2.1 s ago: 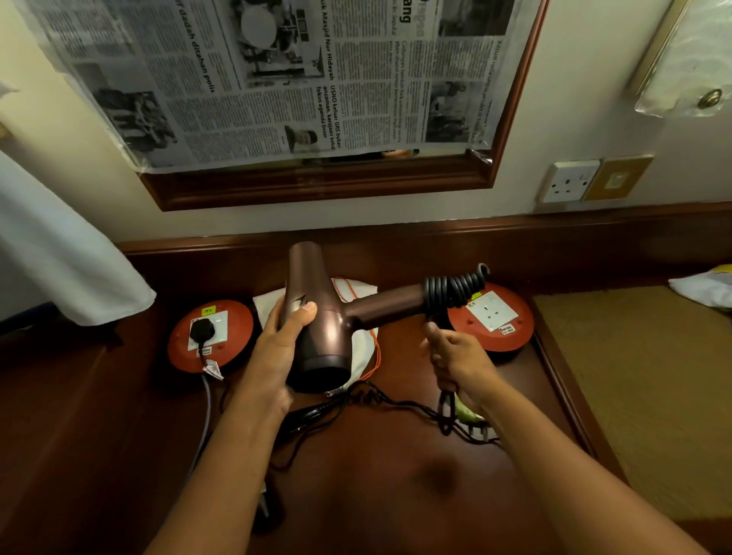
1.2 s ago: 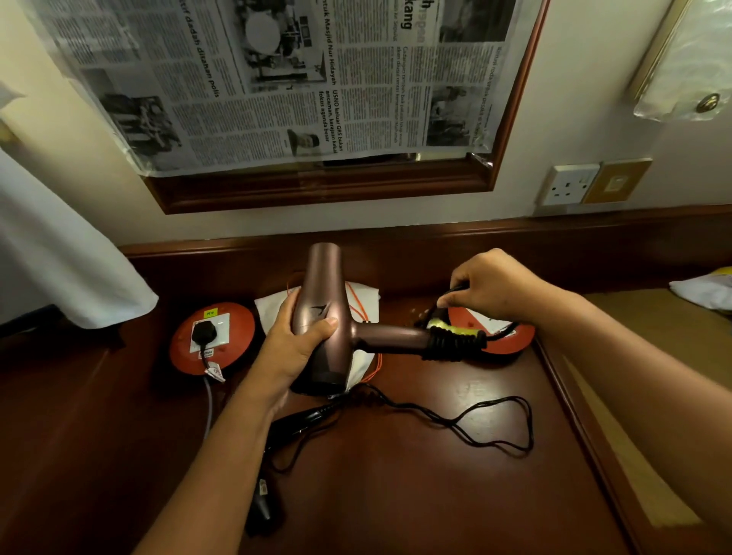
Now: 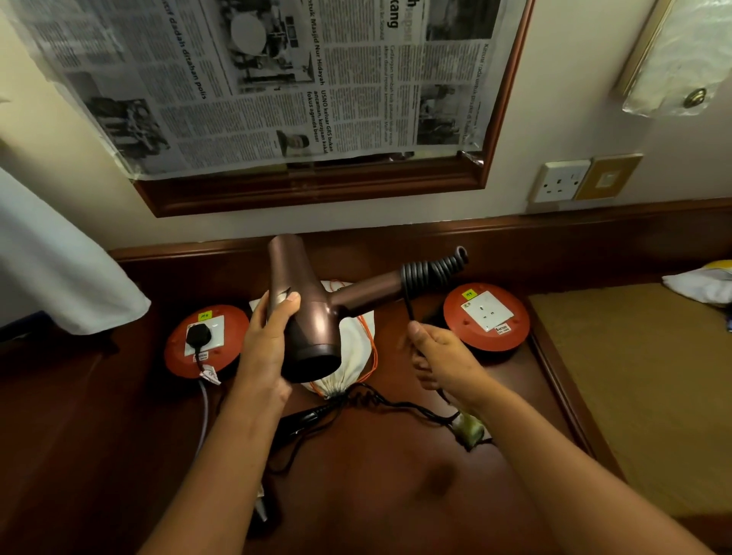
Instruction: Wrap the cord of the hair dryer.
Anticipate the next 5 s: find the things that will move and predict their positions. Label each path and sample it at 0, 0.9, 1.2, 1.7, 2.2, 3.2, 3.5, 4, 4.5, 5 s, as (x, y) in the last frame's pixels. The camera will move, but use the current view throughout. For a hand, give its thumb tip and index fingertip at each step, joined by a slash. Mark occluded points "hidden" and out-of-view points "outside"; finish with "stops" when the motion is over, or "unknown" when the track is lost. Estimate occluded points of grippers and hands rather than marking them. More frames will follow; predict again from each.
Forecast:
bronze hair dryer: (309, 312) (306, 316) (317, 315) (321, 294) (322, 314) (345, 338) (362, 355) (393, 372) (401, 374) (406, 383)
left hand: (298, 297)/(290, 283) (299, 302)/(303, 280) (321, 307)/(307, 265) (335, 298)/(282, 262) (317, 299)/(297, 289) (348, 335)/(337, 304) (373, 358)/(359, 321) (397, 367)/(374, 340) (411, 362)/(385, 346) (412, 365)/(386, 352)
right hand: (408, 320)/(401, 350) (427, 303)/(441, 306) (424, 305)/(451, 295) (435, 308)/(435, 323) (417, 336)/(401, 350) (446, 335)/(440, 339) (452, 370)/(445, 367) (437, 398)/(447, 353) (444, 383)/(436, 360) (445, 400)/(443, 387)

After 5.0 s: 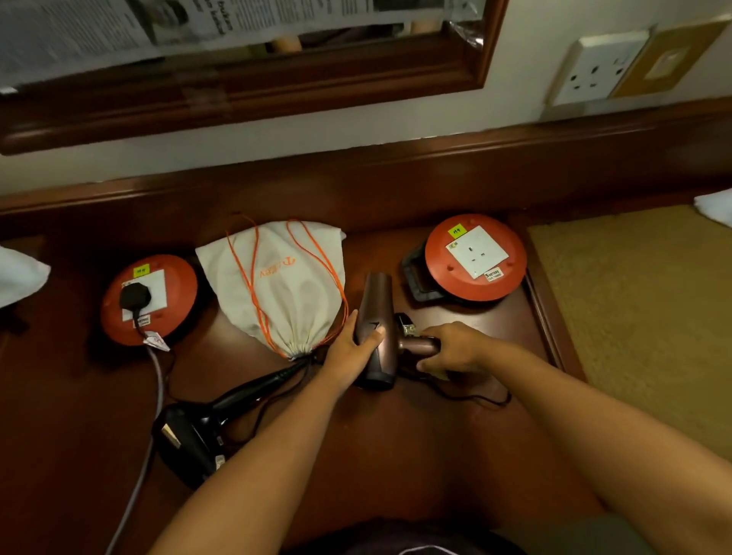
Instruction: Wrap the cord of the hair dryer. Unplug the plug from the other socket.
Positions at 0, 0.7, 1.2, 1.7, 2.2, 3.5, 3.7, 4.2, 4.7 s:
bronze hair dryer: (381, 335) (385, 346) (391, 357) (391, 354) (403, 323) stops
left hand: (382, 328)/(356, 308) (381, 379)/(359, 333) (379, 397)/(360, 352) (350, 402)/(349, 377) (237, 423)/(248, 403) (125, 309)/(117, 286) (128, 304)/(127, 283) (130, 315)/(126, 286) (129, 317)/(124, 285)
right hand: (420, 365)/(420, 347) (443, 367)/(432, 345) (434, 393)/(434, 362) (425, 393)/(432, 361) (327, 416)/(340, 384) (153, 306)/(151, 278) (145, 305)/(148, 278) stops

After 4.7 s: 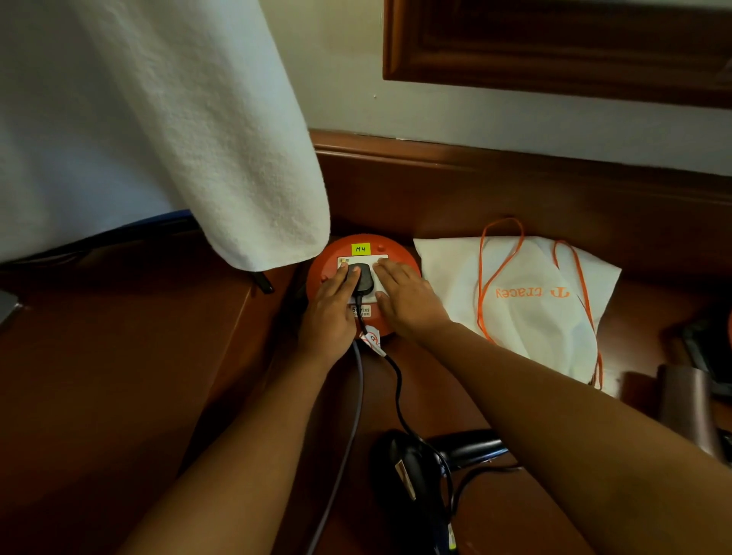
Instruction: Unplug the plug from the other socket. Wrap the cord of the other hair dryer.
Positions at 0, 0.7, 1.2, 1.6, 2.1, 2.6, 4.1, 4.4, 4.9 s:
black hair dryer: (414, 484) (414, 484) (414, 484) (414, 484) (414, 484) (414, 484) (410, 482) (402, 470) (369, 489)
black plug with cord: (361, 278) (361, 278) (358, 279) (358, 279) (357, 279) (369, 267) (641, 545) outside (616, 531)
left hand: (347, 301)/(352, 263) (346, 302)/(353, 263) (346, 301)/(331, 257) (353, 309)/(335, 265) (353, 310)/(336, 266) (353, 312)/(335, 267) (470, 488)/(480, 428) (479, 466)/(474, 427) (459, 458)/(451, 406)
right hand: (378, 290)/(377, 260) (376, 288)/(378, 255) (361, 298)/(356, 258) (348, 298)/(356, 258) (351, 291)/(357, 258) (361, 281)/(369, 248) (620, 546)/(641, 524) outside/(619, 546) (612, 537)/(603, 496)

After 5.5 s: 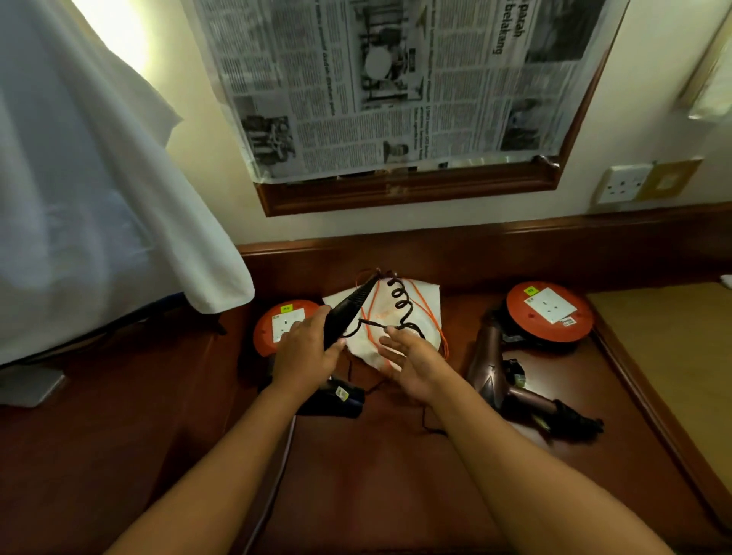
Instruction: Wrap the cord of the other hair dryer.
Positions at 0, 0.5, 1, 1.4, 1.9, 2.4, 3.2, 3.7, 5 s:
black hair dryer: (309, 391) (285, 399) (293, 390) (300, 373) (320, 355) (342, 361) (304, 341) (316, 362) (326, 374)
left hand: (344, 339)/(329, 311) (308, 338)/(297, 312) (333, 338)/(326, 305) (353, 337)/(353, 301) (408, 294)/(375, 302) (420, 275)/(383, 308) (421, 291)/(377, 302) (414, 289)/(365, 311) (426, 284)/(377, 315)
right hand: (386, 329)/(380, 332) (525, 400)/(518, 393) (486, 382)/(492, 366) (446, 309)/(435, 301) (450, 295)/(440, 295) (462, 286)/(446, 292) (445, 264)/(445, 274) (454, 279)/(444, 272) (454, 312)/(443, 331)

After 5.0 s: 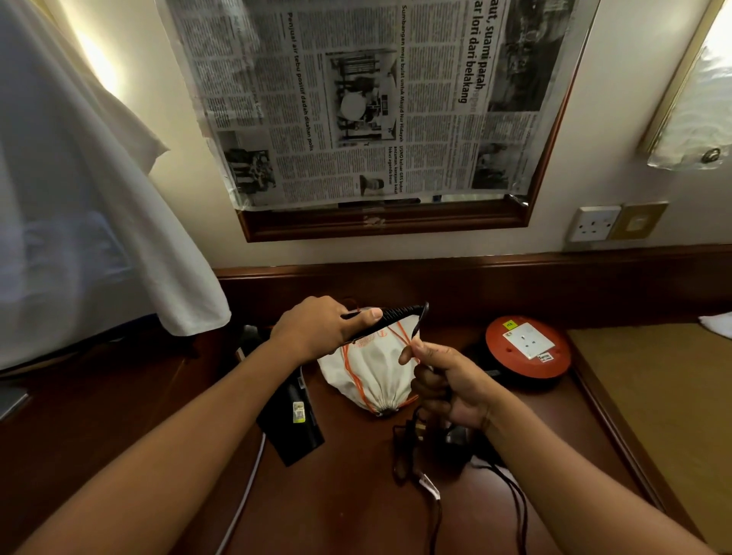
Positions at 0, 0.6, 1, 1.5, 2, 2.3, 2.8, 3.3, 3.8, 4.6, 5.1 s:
black hair dryer: (280, 400) (269, 403) (253, 387) (259, 396) (279, 404) (278, 405) (267, 401) (251, 389) (266, 407) (280, 413) (272, 417)
left hand: (383, 313)/(338, 342) (383, 328)/(344, 353) (381, 339)/(339, 350) (381, 339)/(325, 349) (380, 315)/(334, 344) (384, 315)/(338, 347) (383, 331)/(343, 352) (379, 344)/(329, 352) (386, 345)/(328, 353) (389, 332)/(335, 354) (382, 335)/(339, 363)
right hand: (411, 342)/(400, 361) (422, 332)/(419, 338) (416, 312)/(412, 309) (408, 329)/(400, 323) (422, 341)/(407, 325) (422, 342)/(409, 364) (420, 345)/(416, 349) (411, 316)/(406, 318) (409, 339)/(405, 337) (422, 356)/(412, 374) (415, 359)/(414, 384)

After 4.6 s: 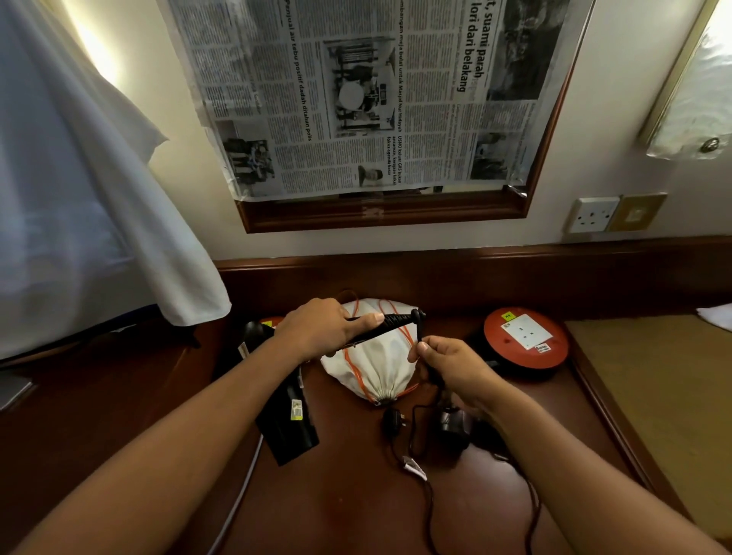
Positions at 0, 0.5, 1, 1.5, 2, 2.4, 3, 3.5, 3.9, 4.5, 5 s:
black hair dryer: (279, 398) (271, 402) (253, 392) (252, 400) (257, 396) (262, 396) (259, 384) (260, 384) (275, 388) stops
left hand: (386, 320)/(334, 341) (379, 322)/(337, 351) (382, 344)/(340, 359) (377, 346)/(323, 353) (359, 312)/(313, 337) (367, 304)/(323, 336) (383, 322)/(345, 340) (386, 327)/(337, 332) (385, 315)/(332, 332) (390, 308)/(345, 339) (399, 324)/(355, 344)
right hand: (419, 344)/(409, 361) (412, 346)/(411, 370) (422, 342)/(418, 349) (399, 333)/(403, 338) (403, 336)/(384, 357) (412, 339)/(408, 358) (417, 311)/(413, 315) (408, 307)/(405, 311) (418, 321)/(404, 320) (416, 332)/(409, 373) (436, 333)/(428, 332)

